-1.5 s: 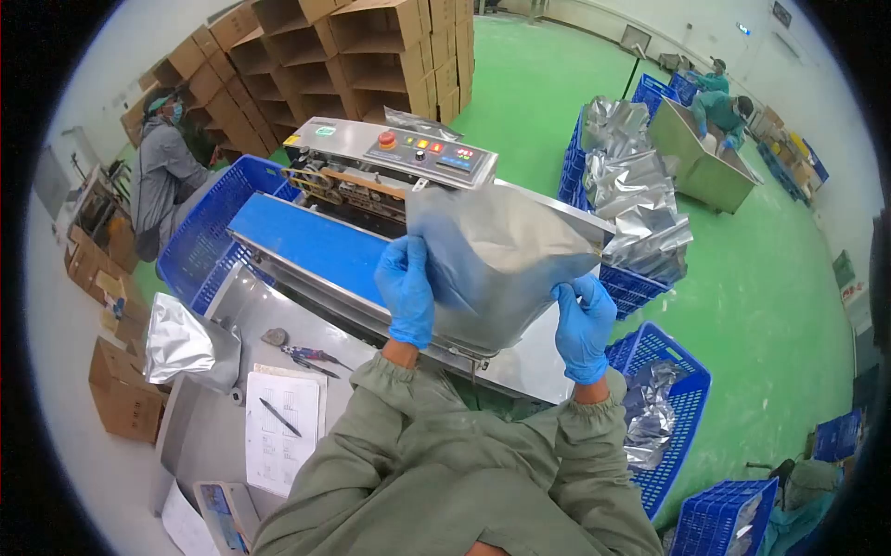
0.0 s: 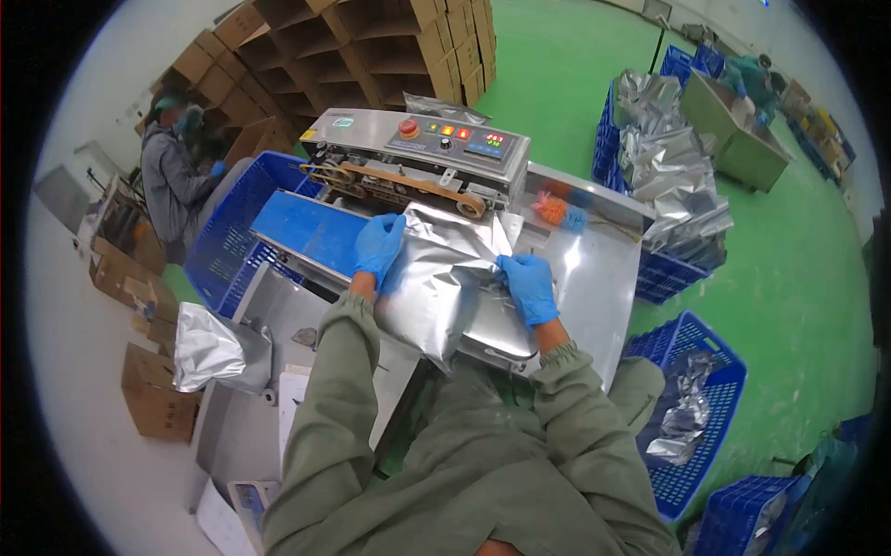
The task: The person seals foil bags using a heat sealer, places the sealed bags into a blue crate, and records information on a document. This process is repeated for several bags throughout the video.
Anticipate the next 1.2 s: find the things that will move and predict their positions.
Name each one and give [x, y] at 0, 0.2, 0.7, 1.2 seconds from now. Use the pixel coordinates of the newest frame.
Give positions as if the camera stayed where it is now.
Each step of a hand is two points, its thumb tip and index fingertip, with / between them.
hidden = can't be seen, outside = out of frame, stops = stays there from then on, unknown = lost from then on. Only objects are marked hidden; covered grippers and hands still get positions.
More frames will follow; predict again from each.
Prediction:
silver foil bag: [440, 278] [425, 266] [497, 292] [594, 289]
left hand: [405, 221]/[398, 225] [397, 228]/[390, 216] [539, 305]/[534, 307] [601, 318]/[591, 322]
right hand: [502, 258]/[499, 270] [475, 249]/[473, 262] [690, 391]/[687, 397] [671, 445]/[668, 444]

